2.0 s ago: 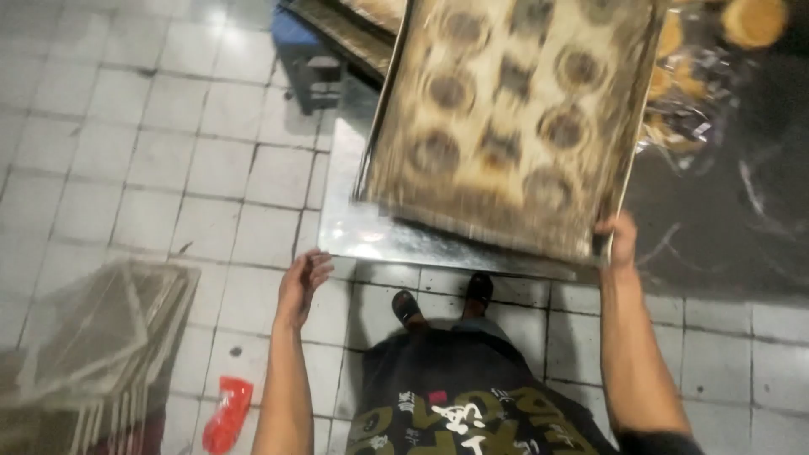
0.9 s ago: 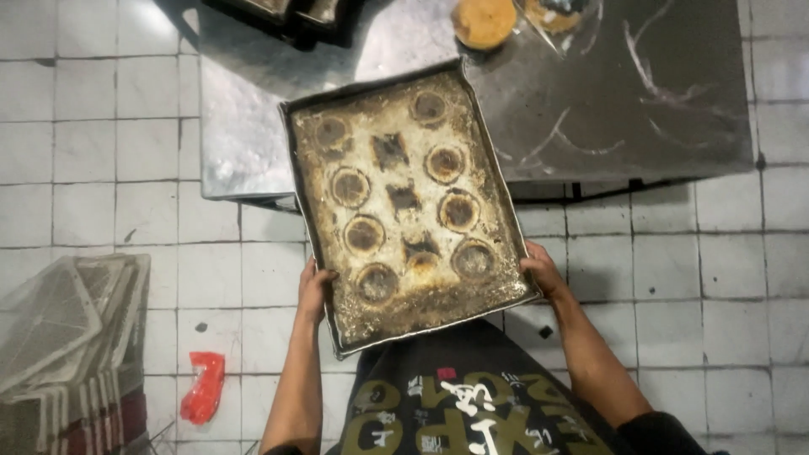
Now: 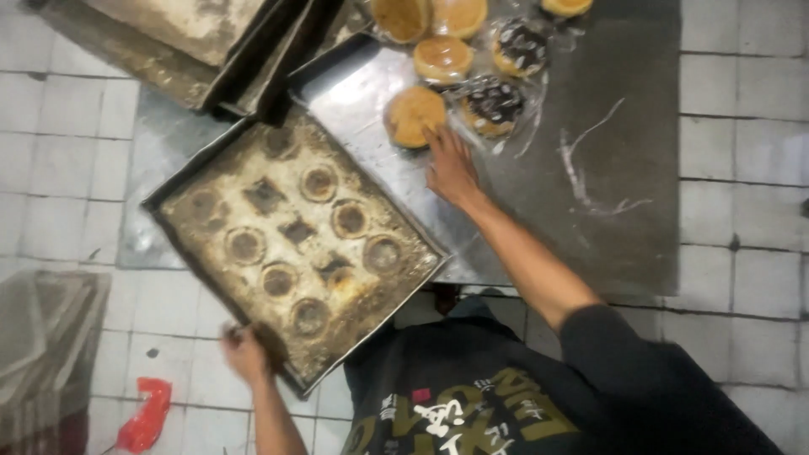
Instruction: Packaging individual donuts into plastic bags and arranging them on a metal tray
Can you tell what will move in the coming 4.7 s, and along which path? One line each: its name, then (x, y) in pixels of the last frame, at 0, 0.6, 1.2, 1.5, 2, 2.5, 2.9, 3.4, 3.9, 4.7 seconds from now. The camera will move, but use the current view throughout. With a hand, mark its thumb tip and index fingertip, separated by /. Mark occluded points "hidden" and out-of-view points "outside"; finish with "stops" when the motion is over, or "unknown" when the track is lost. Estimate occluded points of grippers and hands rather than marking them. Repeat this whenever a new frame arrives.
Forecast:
bagged chocolate donut: (416, 116) (433, 148) (478, 188) (477, 199) (477, 218) (496, 224) (494, 233) (479, 207) (499, 184) (502, 191)
left hand: (247, 326)/(227, 319) (374, 235)/(357, 216) (483, 180)/(461, 158) (457, 166)/(459, 160) (465, 188)/(464, 185) (489, 214)/(482, 208) (500, 227)/(491, 219) (413, 178)/(412, 184) (442, 148)/(440, 151) (476, 208)/(473, 205)
right hand: (428, 170)/(422, 128) (466, 151)/(462, 151) (514, 205)/(503, 171) (502, 226)/(492, 188) (494, 186)/(480, 190) (500, 225)/(504, 222) (495, 229)/(495, 225) (682, 157)/(676, 173) (536, 204)/(536, 193) (524, 200)/(514, 204)

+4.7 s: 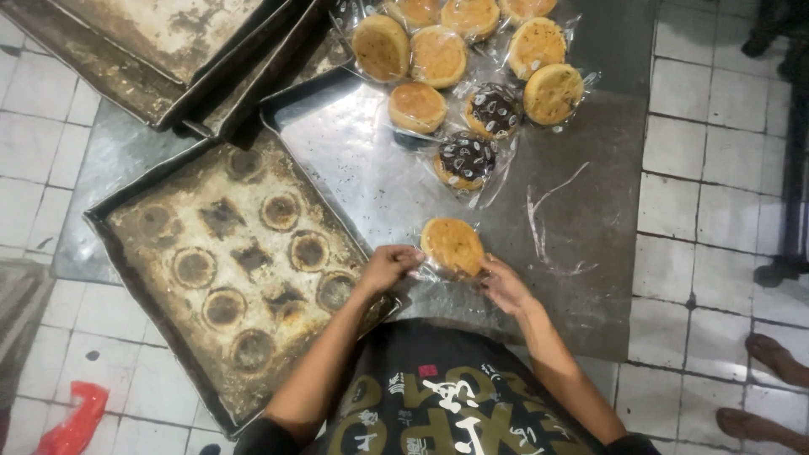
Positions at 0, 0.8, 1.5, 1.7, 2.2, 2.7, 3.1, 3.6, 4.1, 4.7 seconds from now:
stained metal baking tray: (249, 262) (249, 262) (249, 262) (249, 262) (250, 269) (231, 284) stops
bagged chocolate donut: (451, 248) (184, 283) (75, 252) (95, 248) (84, 281) stops
bagged chocolate donut: (465, 161) (449, 148) (468, 211) (468, 211) (473, 220) (481, 233) (406, 223) (441, 248) (442, 270) (436, 305)
left hand: (424, 262)/(424, 257) (202, 281)/(150, 279) (69, 254)/(20, 274) (99, 264)/(44, 284) (158, 324)/(151, 324) (166, 282)/(144, 273) (417, 263)/(392, 200) (429, 244)/(430, 212) (401, 228)/(409, 226) (454, 304)/(443, 288)
right hand: (476, 256)/(467, 256) (410, 166)/(442, 124) (445, 242)/(472, 194) (448, 239)/(472, 192) (458, 250)/(477, 202) (472, 240)/(473, 238) (430, 271)/(434, 220) (462, 258)/(466, 219) (472, 254)/(453, 240) (441, 303)/(440, 295)

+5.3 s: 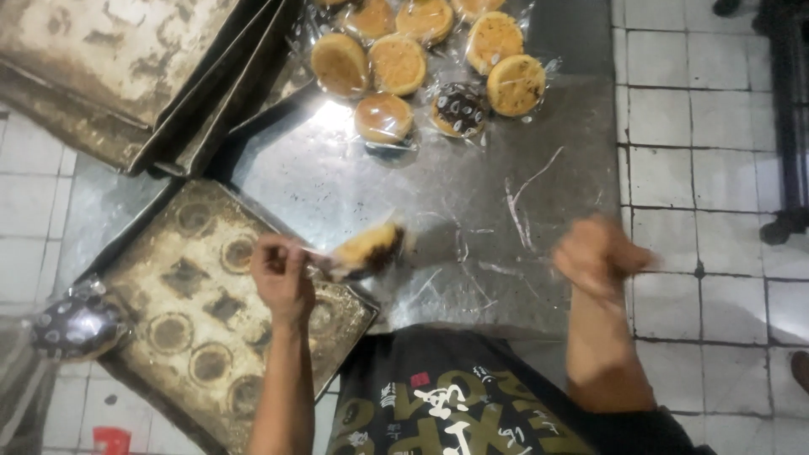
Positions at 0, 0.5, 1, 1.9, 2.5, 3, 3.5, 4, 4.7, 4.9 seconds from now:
bagged chocolate donut: (370, 249) (417, 262) (428, 249) (205, 322) (106, 298) (62, 303) (98, 306) stops
bagged chocolate donut: (383, 119) (383, 119) (383, 119) (383, 119) (383, 119) (383, 125) (428, 236) (416, 259) (420, 299) (423, 306)
left hand: (308, 245)/(300, 248) (359, 214)/(360, 223) (405, 260)/(407, 260) (217, 297)/(229, 303) (99, 296)/(81, 313) (107, 304)/(84, 303) (400, 222)/(400, 211) (384, 219)/(390, 221) (429, 278)/(423, 268) (438, 307)/(427, 293)
right hand: (642, 271)/(638, 272) (472, 210)/(459, 217) (458, 254)/(461, 253) (379, 270)/(369, 258) (388, 262)/(383, 253) (389, 154)/(384, 120) (447, 250)/(451, 241) (427, 257)/(422, 241) (424, 263)/(417, 271) (422, 305)/(428, 297)

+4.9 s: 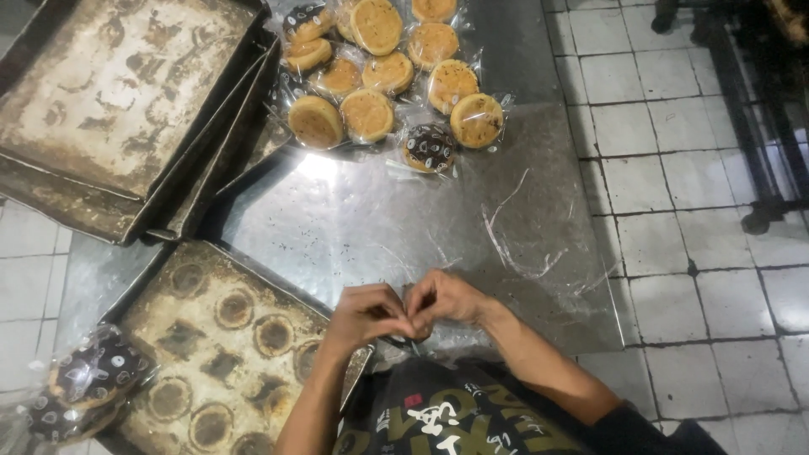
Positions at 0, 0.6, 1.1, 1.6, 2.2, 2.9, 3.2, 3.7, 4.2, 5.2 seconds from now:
bagged chocolate donut: (407, 335) (408, 349) (402, 355) (351, 280) (374, 299) (399, 313) (401, 325) (418, 291) (382, 262) (122, 351)
left hand: (419, 333)/(408, 322) (421, 342)/(407, 331) (415, 344)/(401, 336) (343, 294)/(331, 297) (321, 303)/(318, 308) (331, 274)/(332, 283) (331, 268)/(333, 279) (396, 308)/(391, 306) (322, 278)/(336, 270) (115, 335)/(68, 346)
right hand: (406, 334)/(411, 326) (417, 348)/(422, 337) (411, 338)/(417, 334) (460, 286)/(441, 261) (511, 209)/(518, 245) (447, 289)/(439, 297) (431, 254)/(424, 271) (446, 287)/(456, 279) (399, 299)/(412, 271) (356, 320)/(349, 320)

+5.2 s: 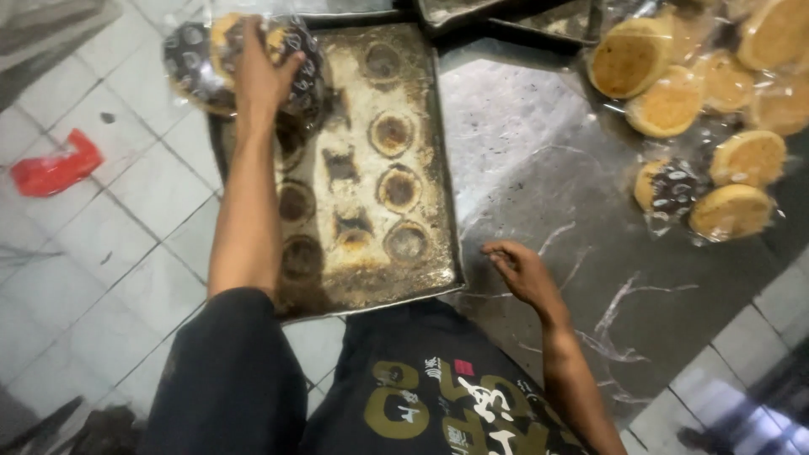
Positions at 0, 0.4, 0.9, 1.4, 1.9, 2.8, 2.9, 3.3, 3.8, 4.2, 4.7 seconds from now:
bagged chocolate donut: (666, 188) (659, 184) (587, 243) (577, 248) (563, 276) (561, 323) (568, 326) (572, 355) (561, 351) (586, 338) (620, 320)
left hand: (304, 53)/(259, 17) (271, 60)/(261, 45) (524, 281)/(544, 274) (606, 319)/(574, 241) (573, 269)/(571, 241) (577, 310)/(573, 297) (588, 330)/(587, 315) (561, 345)/(559, 328) (572, 366)/(571, 350) (570, 382)/(569, 359) (571, 245)/(559, 245)
right hand: (491, 258)/(481, 250) (631, 173)/(698, 140) (575, 268)/(611, 251) (599, 293)/(605, 271) (585, 294)/(615, 249) (603, 308)/(586, 302) (579, 312)/(569, 309) (602, 378)/(597, 373) (551, 355)/(559, 354) (570, 377)/(571, 366) outside

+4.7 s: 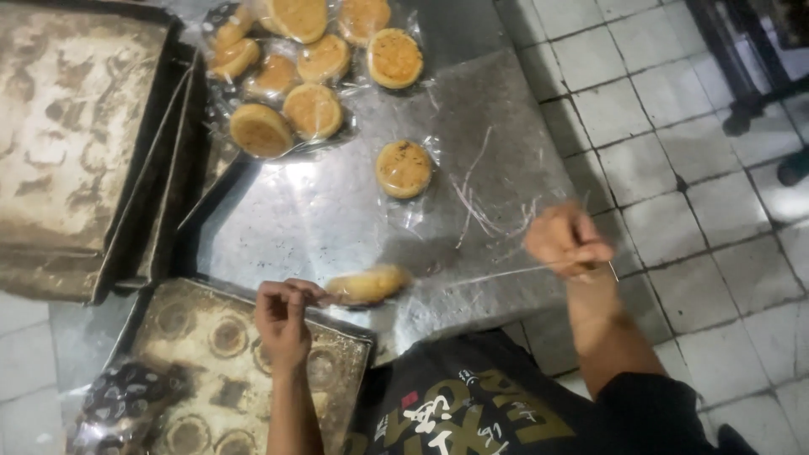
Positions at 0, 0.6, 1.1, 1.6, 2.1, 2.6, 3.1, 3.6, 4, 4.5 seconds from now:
bagged chocolate donut: (367, 286) (461, 318) (436, 292) (376, 278) (183, 342) (111, 372) stops
bagged chocolate donut: (403, 169) (403, 169) (403, 169) (403, 169) (391, 172) (431, 221) (328, 294) (359, 317) (366, 313) (363, 351)
left hand: (296, 289)/(297, 295) (379, 274)/(378, 282) (405, 304)/(398, 302) (318, 280)/(364, 273) (207, 331)/(183, 343) (113, 364)/(86, 371) (340, 321)/(301, 284) (330, 301)/(333, 296) (297, 303)/(336, 294) (367, 331)/(363, 327)
right hand: (597, 256)/(580, 259) (487, 316)/(486, 315) (467, 303)/(470, 303) (402, 306)/(397, 277) (372, 204)/(377, 157) (424, 244)/(425, 205) (391, 207)/(337, 245) (381, 317)/(349, 254) (375, 263)/(354, 267) (385, 313)/(373, 311)

